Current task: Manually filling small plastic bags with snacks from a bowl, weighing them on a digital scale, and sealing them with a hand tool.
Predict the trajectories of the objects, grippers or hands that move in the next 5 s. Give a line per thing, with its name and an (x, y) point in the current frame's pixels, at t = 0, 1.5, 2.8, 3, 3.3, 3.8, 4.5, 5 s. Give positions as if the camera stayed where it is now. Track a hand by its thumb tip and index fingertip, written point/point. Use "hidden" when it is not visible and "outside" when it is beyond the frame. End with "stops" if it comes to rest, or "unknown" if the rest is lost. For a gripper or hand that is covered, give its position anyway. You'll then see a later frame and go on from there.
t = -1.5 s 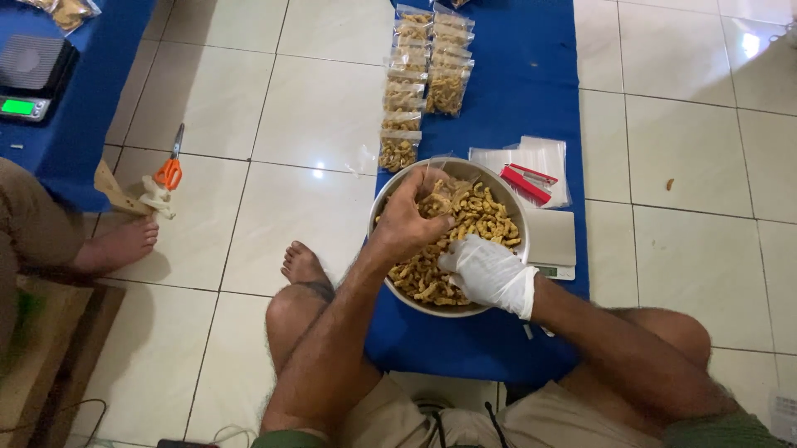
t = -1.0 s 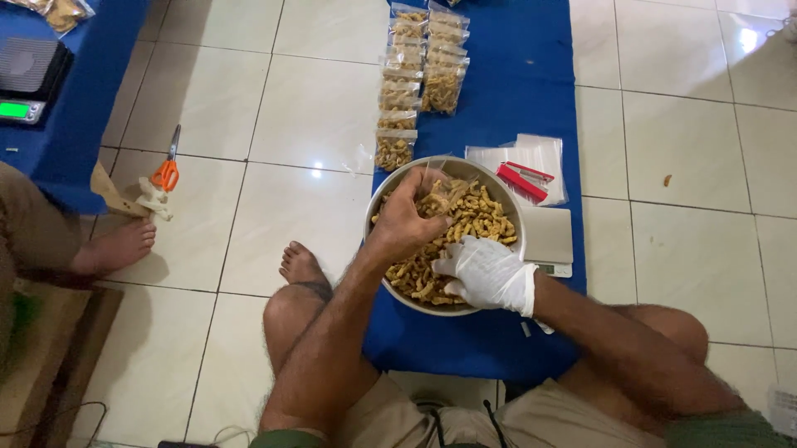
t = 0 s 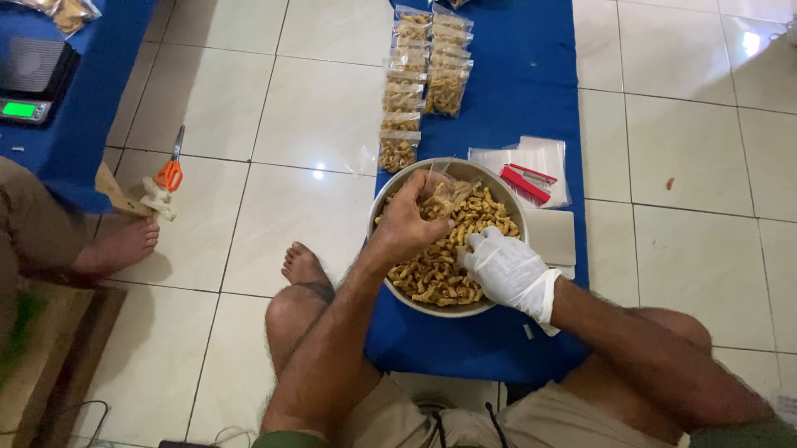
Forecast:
small clear plastic snack bag: (445, 195) (464, 212) (469, 214) (467, 209) (471, 207) (478, 215) (448, 186) (454, 190)
left hand: (448, 227)/(446, 193) (473, 240)/(476, 205) (481, 250)/(468, 219) (483, 238)/(471, 212) (482, 232)/(468, 216) (478, 247)/(473, 225) (452, 205)/(441, 181) (453, 210)/(446, 187)
right hand: (468, 269)/(470, 263) (507, 207)/(484, 206) (497, 208)/(489, 211) (500, 223)/(487, 212) (500, 212)/(494, 206) (502, 217)/(491, 198) (468, 277)/(465, 250) (496, 241)/(486, 236)

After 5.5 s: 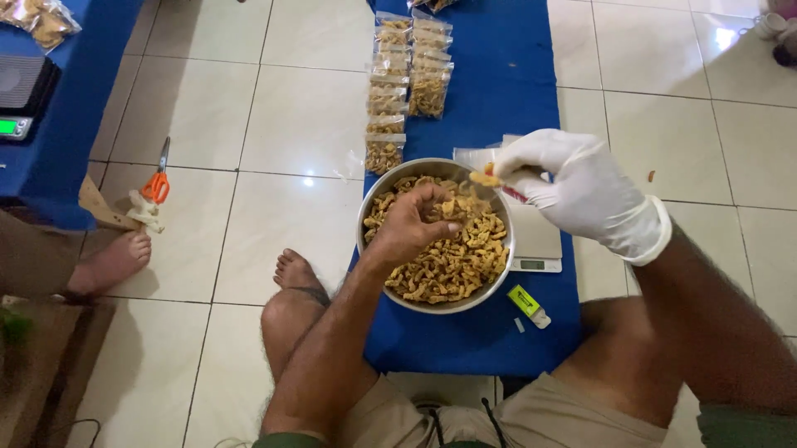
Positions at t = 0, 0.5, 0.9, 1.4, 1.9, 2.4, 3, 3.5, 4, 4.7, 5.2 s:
small clear plastic snack bag: (458, 205) (461, 206) (464, 205) (467, 205) (469, 204) (473, 208) (469, 210) (465, 225) (472, 211) (464, 207) (469, 220)
golden fried snack piece: (484, 179) (472, 189) (468, 190) hidden hidden hidden hidden hidden hidden hidden hidden
left hand: (456, 229)/(452, 207) (457, 226)/(455, 200) (461, 230)/(459, 205) (468, 226)/(465, 203) (469, 233)/(465, 206) (469, 230)/(469, 206) (472, 232)/(469, 211) (474, 240)/(473, 215) (461, 206)/(475, 199) (467, 220)/(463, 198) (469, 220)/(475, 207)
right hand: (508, 185)/(496, 174) (491, 181)/(477, 176) (495, 176)/(479, 167) (496, 180)/(477, 169) (478, 195)/(467, 176) (493, 181)/(495, 177) (475, 194)/(478, 194) (473, 230)/(472, 223) (491, 197)/(490, 190) (490, 216)/(483, 205) (488, 223)/(485, 214)

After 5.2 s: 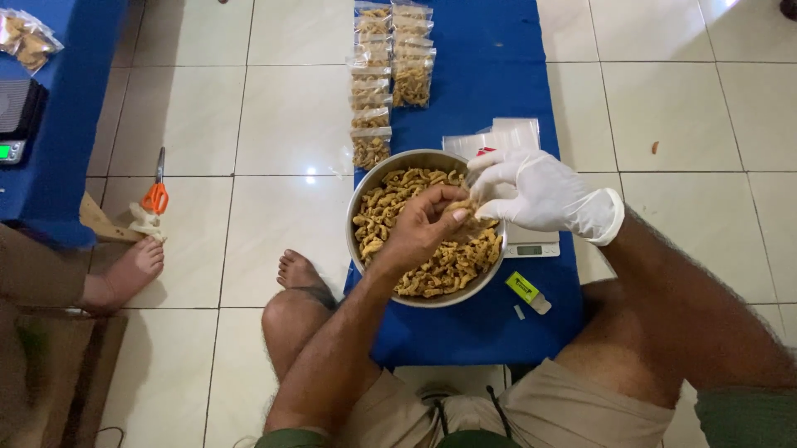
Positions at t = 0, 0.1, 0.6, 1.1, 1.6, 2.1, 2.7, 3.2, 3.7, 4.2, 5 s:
small clear plastic snack bag: (462, 210) (462, 209) (457, 195) (462, 197) (473, 192) (479, 194) (480, 202) (483, 206) (487, 213) (487, 214) (523, 209)
left hand: (463, 210)/(469, 196) (462, 210)/(466, 194) (463, 210)/(460, 185) (472, 209)/(465, 192) (474, 196)/(468, 182) (477, 199)/(476, 192) (477, 199)/(479, 198) (479, 193)/(480, 196) (469, 191)/(481, 201) (464, 189)/(479, 197) (437, 185)/(437, 180)
right hand: (479, 212)/(475, 204) (480, 213)/(477, 199) (474, 212)/(471, 167) (471, 218)/(474, 193) (481, 219)/(482, 192) (477, 212)/(488, 183) (480, 212)/(486, 197) (480, 204)/(481, 194) (488, 196)/(491, 191) (491, 203)/(498, 186) (531, 188)/(527, 179)

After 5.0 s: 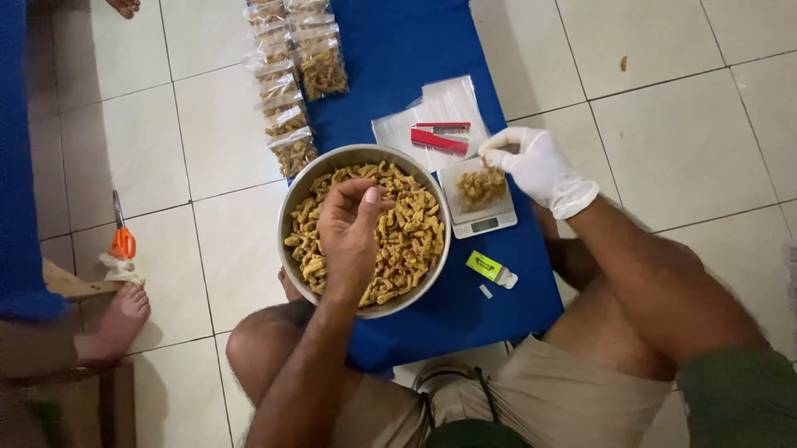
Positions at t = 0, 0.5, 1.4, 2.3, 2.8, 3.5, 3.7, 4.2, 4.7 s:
small clear plastic snack bag: (478, 185) (470, 189) (468, 184) (468, 184) (468, 184) (461, 150) (446, 161) (410, 205) (426, 213)
left hand: (368, 192)/(371, 184) (371, 189)/(374, 184) (364, 190)/(364, 182) (354, 187)/(357, 182) (355, 189)/(361, 183) (386, 188)/(384, 181) (422, 206)/(387, 167) (413, 216)/(412, 197) (427, 222)/(426, 199)
right hand: (486, 158)/(479, 149) (475, 157)/(471, 143) (520, 114)/(517, 111) (485, 134)/(484, 115) (486, 133)/(480, 122) (492, 148)/(477, 144) (472, 164)/(453, 161) (425, 184)/(421, 171) (434, 189)/(431, 195)

